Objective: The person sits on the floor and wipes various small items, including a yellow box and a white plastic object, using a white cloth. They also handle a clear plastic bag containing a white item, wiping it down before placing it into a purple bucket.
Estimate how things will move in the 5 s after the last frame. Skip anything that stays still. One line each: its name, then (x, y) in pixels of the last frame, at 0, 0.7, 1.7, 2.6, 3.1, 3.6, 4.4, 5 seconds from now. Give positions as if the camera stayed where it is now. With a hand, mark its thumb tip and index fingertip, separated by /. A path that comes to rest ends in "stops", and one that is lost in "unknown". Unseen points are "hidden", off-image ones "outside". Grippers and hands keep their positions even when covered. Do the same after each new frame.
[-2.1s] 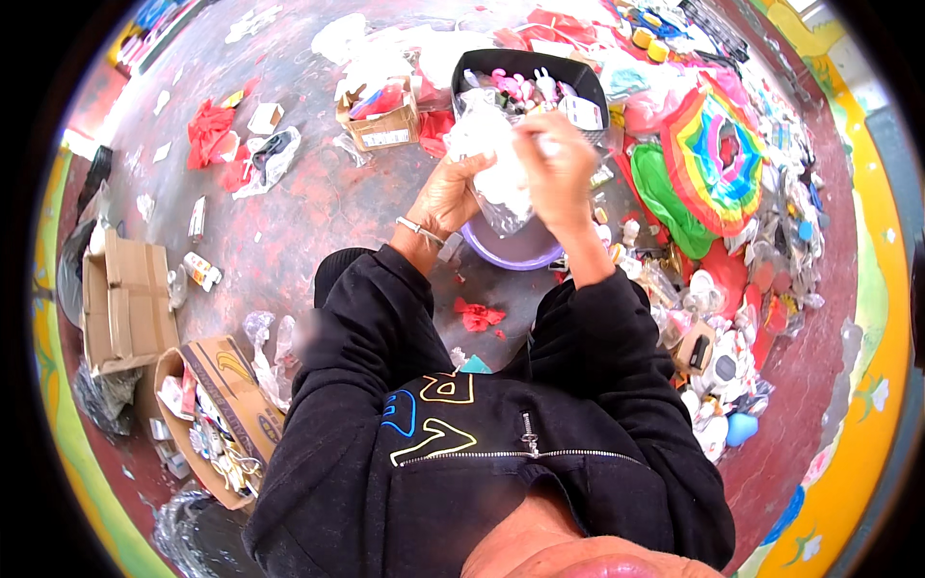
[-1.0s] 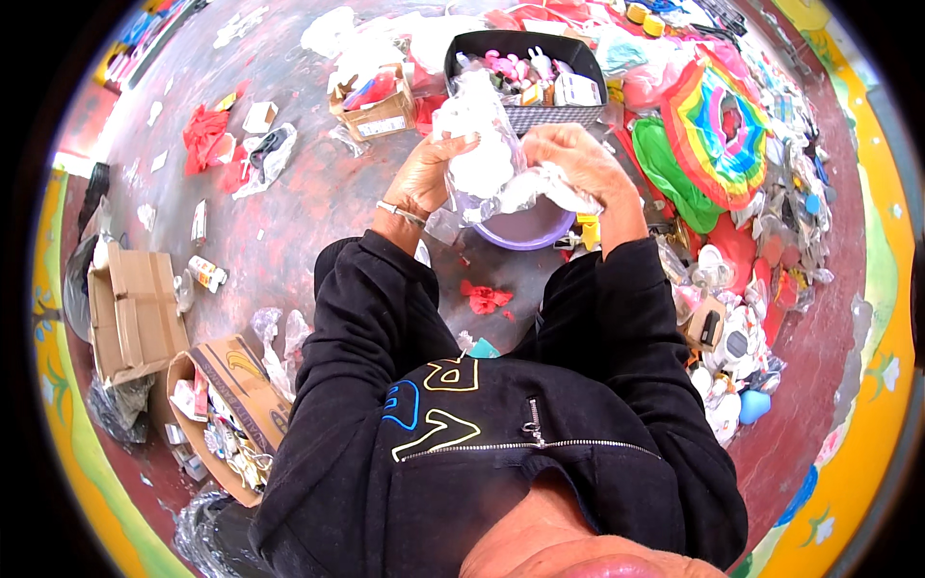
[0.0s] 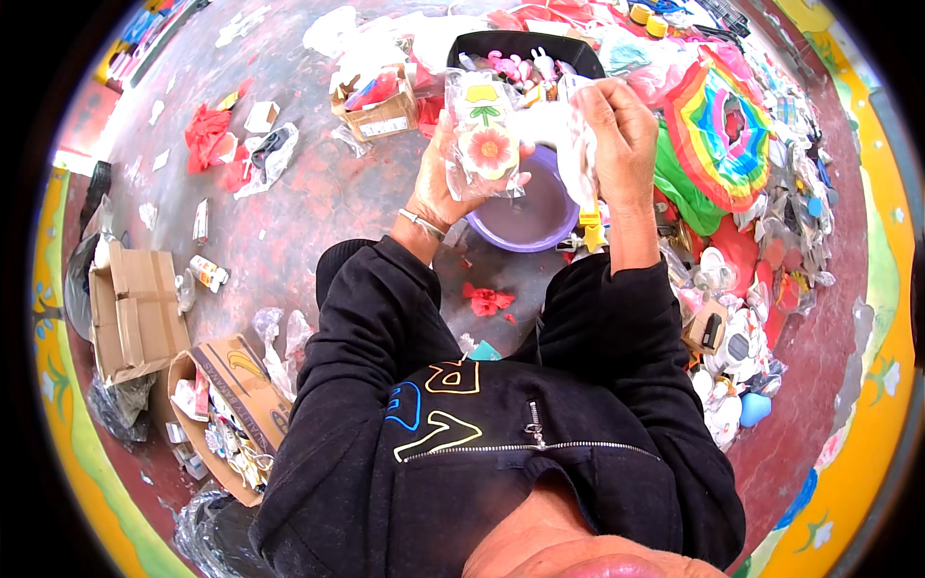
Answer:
clear plastic packet with flower ornament: (481, 133) (502, 153) (533, 77) (487, 133) (511, 173) (510, 186) (471, 160) (499, 167)
white cloth: (569, 144) (586, 113) (580, 142) (540, 136) (592, 122) (578, 118) (580, 149) (554, 166)
left hand: (438, 108)/(503, 104) (475, 122)/(532, 129) (415, 100)/(490, 99) (480, 123)/(479, 105) (513, 169)/(516, 145) (516, 181)/(519, 150) (441, 117)/(466, 120) (473, 123)/(498, 129)
right hand: (566, 102)/(565, 111) (602, 81)/(595, 93) (575, 102)/(576, 101) (546, 111)/(547, 113) (603, 87)/(603, 90) (584, 87)/(583, 97) (574, 107)/(576, 123) (540, 122)/(539, 133)

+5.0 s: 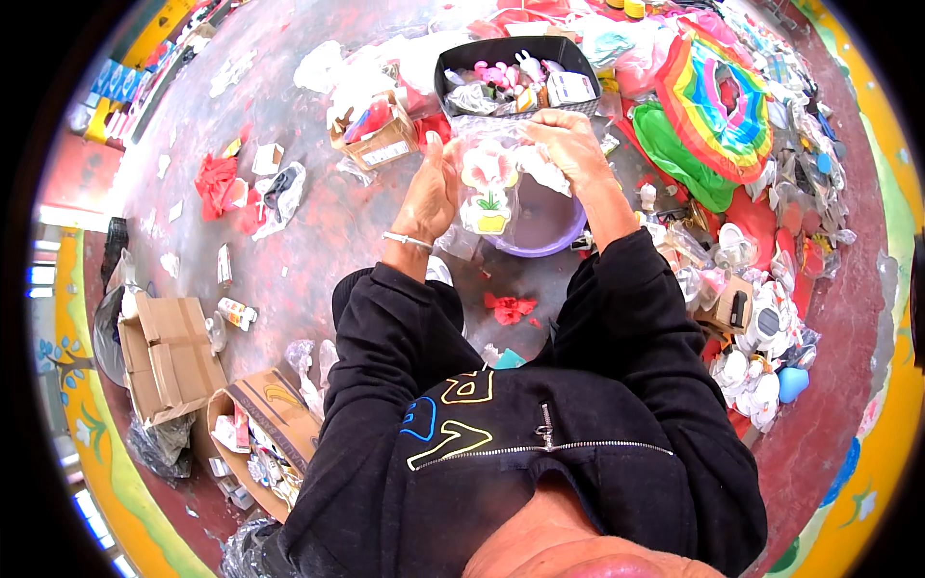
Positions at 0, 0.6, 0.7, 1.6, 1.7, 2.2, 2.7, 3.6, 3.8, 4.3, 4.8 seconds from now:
clear plastic packet with flower ornament: (488, 179) (493, 228) (497, 214) (488, 163) (495, 155) (477, 172) (479, 185) (490, 203) (476, 168) (473, 165) (458, 157)
white cloth: (542, 169) (496, 181) (519, 143) (552, 168) (547, 171) (592, 127) (564, 120) (534, 142) (566, 134) (527, 198) (493, 191)
left hand: (455, 141)/(481, 142) (510, 207)/(513, 177) (507, 211)/(513, 177) (498, 175)/(450, 122) (511, 193)/(466, 123) (455, 178)/(505, 136) (457, 185)/(510, 146) (462, 191)/(516, 181) (460, 161)/(497, 143) (477, 167)/(465, 124) (457, 157)/(467, 132)
right hand: (520, 128)/(521, 139) (485, 140)/(487, 132) (513, 117)/(517, 112) (524, 123)/(526, 138) (518, 122)/(521, 138) (599, 75)/(590, 85) (563, 86)/(563, 88) (515, 102)/(525, 101) (547, 91)/(567, 108) (496, 156)/(504, 151) (487, 159)/(490, 153)

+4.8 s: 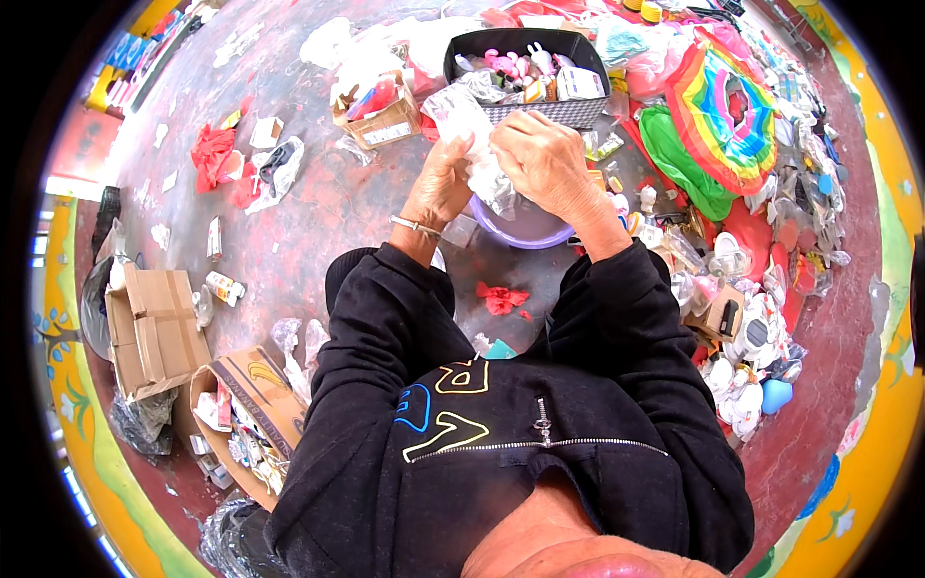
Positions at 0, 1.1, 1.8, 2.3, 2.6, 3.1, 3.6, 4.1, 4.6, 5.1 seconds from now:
clear plastic packet with flower ornament: (468, 142) (491, 176) (488, 167) (464, 133) (462, 137) (453, 93) (443, 121) (468, 138) (467, 132) (448, 121)
white cloth: (503, 179) (493, 155) (567, 120) (532, 188) (530, 182) (530, 215) (529, 248) (488, 177) (574, 153) (506, 184)
left hand: (469, 141)/(479, 118) (464, 130)/(505, 128) (454, 125)/(506, 119) (427, 115)/(452, 98) (405, 106)/(417, 105) (416, 105)/(466, 94) (396, 100)/(445, 87) (460, 125)/(492, 124) (412, 104)/(471, 93) (398, 107)/(439, 91)
right hand: (500, 146)/(503, 140) (498, 115)/(494, 106) (568, 84)/(571, 96) (504, 154)/(507, 157) (507, 148)/(513, 147) (495, 150)/(499, 146) (481, 206)/(488, 204) (483, 128)/(485, 121) (571, 93)/(559, 119) (492, 127)/(478, 145)

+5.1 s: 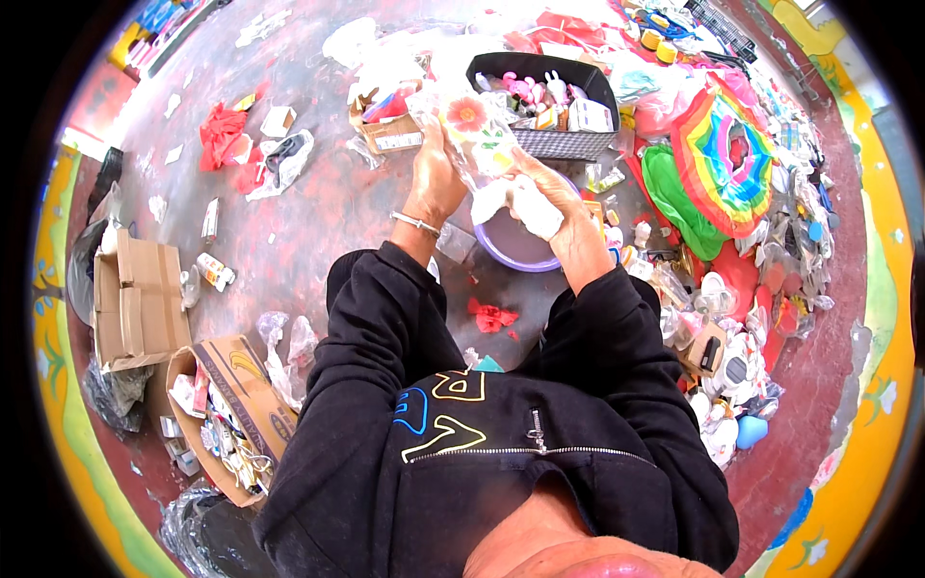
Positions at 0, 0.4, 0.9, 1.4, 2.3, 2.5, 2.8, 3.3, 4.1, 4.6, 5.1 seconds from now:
clear plastic packet with flower ornament: (474, 136) (488, 145) (486, 135) (511, 150) (499, 135) (510, 129) (520, 123) (564, 107) (502, 145) stops
white cloth: (520, 204) (524, 203) (530, 197) (562, 202) (543, 192) (546, 183) (554, 180) (583, 167) (538, 191) stops
left hand: (428, 115)/(468, 105) (432, 113)/(454, 100) (399, 113)/(426, 100) (478, 141)/(486, 132) (478, 143)/(482, 133) (474, 139)/(473, 140) (467, 136)/(463, 147) (433, 125)/(435, 125) (472, 137)/(473, 138) stops
right hand: (516, 148)/(498, 163) (517, 160)/(518, 163) (524, 155)/(530, 162) (547, 164)/(553, 165) (535, 148)/(532, 157) (545, 142)/(544, 151) (556, 138)/(556, 145) (598, 125)/(596, 133) (533, 149)/(531, 156) stops

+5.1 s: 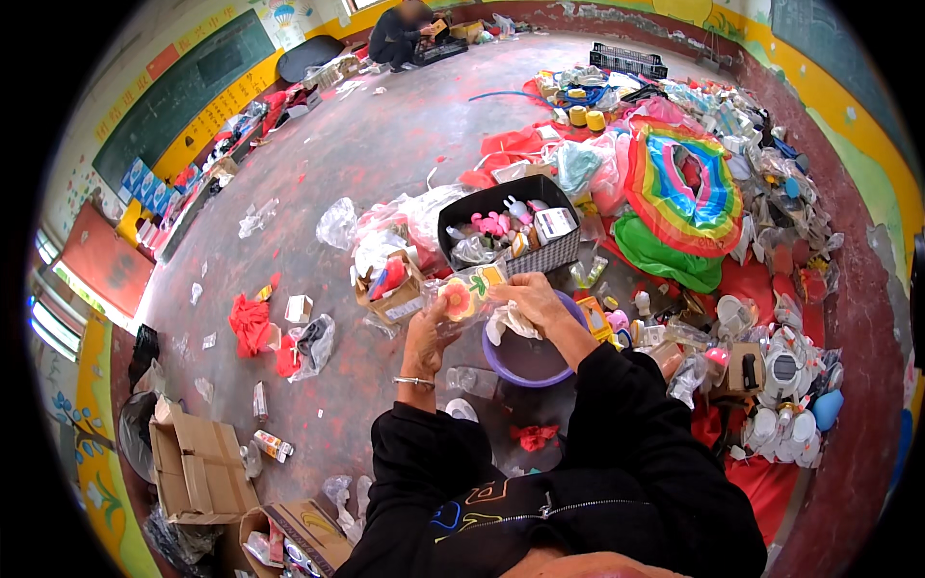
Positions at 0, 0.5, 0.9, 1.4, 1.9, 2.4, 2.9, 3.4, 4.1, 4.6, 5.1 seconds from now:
clear plastic packet with flower ornament: (468, 293) (469, 292) (468, 294) (469, 292) (468, 292) (468, 287) (543, 226) (540, 238) (488, 259) stops
white cloth: (509, 322) (508, 322) (510, 320) (509, 318) (509, 317) (509, 314) (572, 261) (567, 265) (519, 271) (536, 347) (616, 367)
left hand: (442, 296)/(451, 296) (441, 294)/(452, 295) (443, 297)/(454, 299) (437, 296)/(453, 296) (430, 297)/(448, 295) (450, 301)/(454, 305) (462, 313)/(463, 302) (519, 346)/(523, 341) (518, 373)/(521, 363) (518, 380)/(521, 371) (525, 389)/(527, 382)
right hand: (493, 292)/(497, 299) (492, 289)/(495, 296) (494, 288)/(496, 296) (494, 285)/(496, 292) (494, 284)/(497, 294) (497, 281)/(499, 287) (575, 232)/(578, 234) (561, 241)/(560, 243) (509, 247)/(525, 249) (522, 325)/(523, 337) (608, 342)/(607, 351)

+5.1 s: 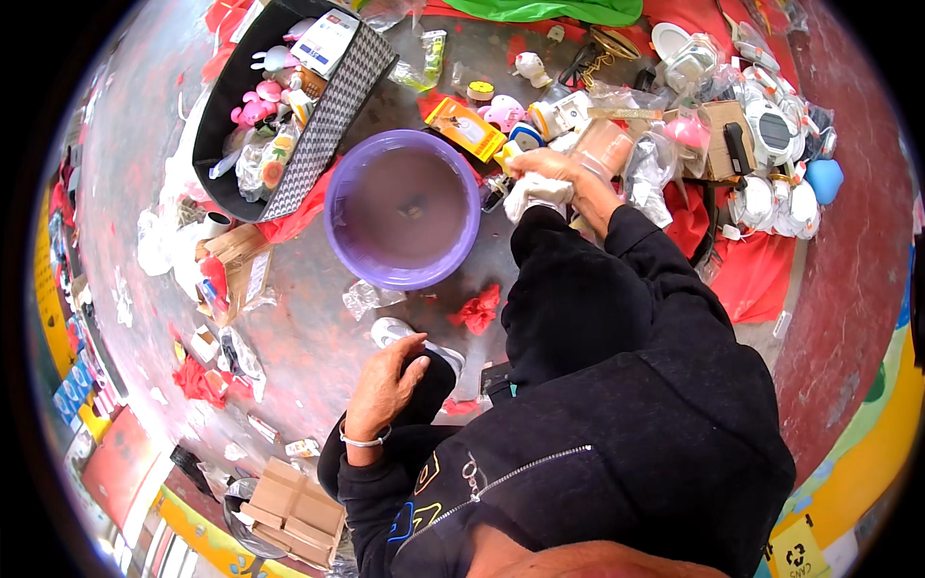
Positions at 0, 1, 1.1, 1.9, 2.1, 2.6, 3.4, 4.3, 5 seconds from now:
white cloth: (536, 194) (562, 113) (562, 113) (349, 414) (342, 428) (259, 417) (266, 380) (288, 347) (242, 393)
yellow and white heart-shaped box: (545, 118) (513, 77) (509, 75) (257, 449) (251, 465) (270, 400) (273, 408) (268, 393) (258, 406)
left hand: (424, 361)/(421, 336) (427, 354)/(426, 331) (428, 352)/(427, 329) (282, 419)/(230, 366) (280, 433)/(219, 404) (299, 369)/(252, 352) (290, 364)/(222, 367) (286, 363)/(251, 351) (272, 372)/(236, 372)
right hand: (506, 162)/(512, 174) (536, 71)/(521, 74) (530, 70)/(513, 73) (285, 416)/(250, 371) (285, 416)/(232, 398) (160, 401)/(189, 385) (286, 414)/(222, 340) (327, 344)/(242, 321) (225, 391)/(186, 351)

